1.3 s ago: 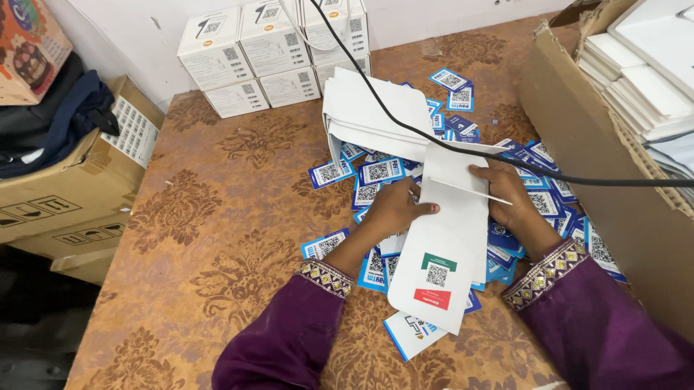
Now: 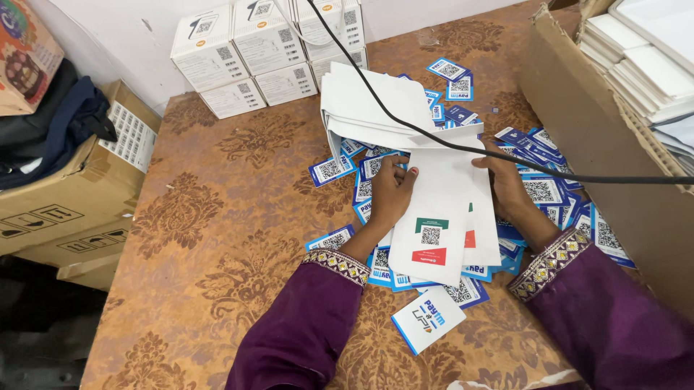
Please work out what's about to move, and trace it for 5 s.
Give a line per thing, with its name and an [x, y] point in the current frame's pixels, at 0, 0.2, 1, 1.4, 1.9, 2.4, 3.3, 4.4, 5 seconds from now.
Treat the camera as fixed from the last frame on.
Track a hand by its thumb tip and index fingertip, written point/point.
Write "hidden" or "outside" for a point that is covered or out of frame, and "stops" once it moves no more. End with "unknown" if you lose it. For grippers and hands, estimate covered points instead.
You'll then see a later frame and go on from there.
bunch of white QR code stands: [442, 208] [444, 211] [453, 207] [452, 207] [451, 206] [451, 207] [449, 204] [458, 197] [483, 209]
white QR code stand: hidden hidden hidden hidden hidden hidden hidden [322, 135] [435, 234]
pile of nested white stands: [375, 108] [375, 108] [371, 114] [369, 122] [372, 124] [371, 126] [377, 121] [387, 120] [387, 120]
left hand: [417, 169]/[407, 162] [420, 171]/[408, 161] [360, 142]/[362, 138] [342, 139]/[347, 156] [334, 131]/[309, 113] [356, 159]/[334, 128] [324, 122]/[306, 108] [305, 137]/[284, 69] [483, 140]/[444, 153]
right hand: [476, 159]/[466, 143] [452, 179]/[456, 158] [469, 165]/[468, 159] [472, 164]/[469, 163] [473, 163]/[470, 159] [472, 165]/[471, 157] [472, 165]/[471, 149] [486, 157]/[486, 143] [485, 159]/[482, 143]

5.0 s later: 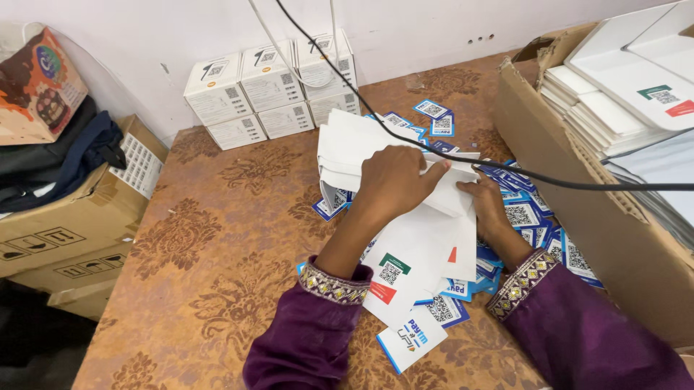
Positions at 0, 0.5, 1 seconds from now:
bunch of white QR code stands: [460, 230] [458, 230] [440, 218]
white QR code stand: [410, 247] [410, 245] [435, 220]
left hand: [448, 166]/[418, 177] [410, 207]/[412, 188] [421, 168]/[405, 151]
right hand: [459, 184]/[458, 170] [459, 182]/[456, 169] [442, 191]/[446, 174]

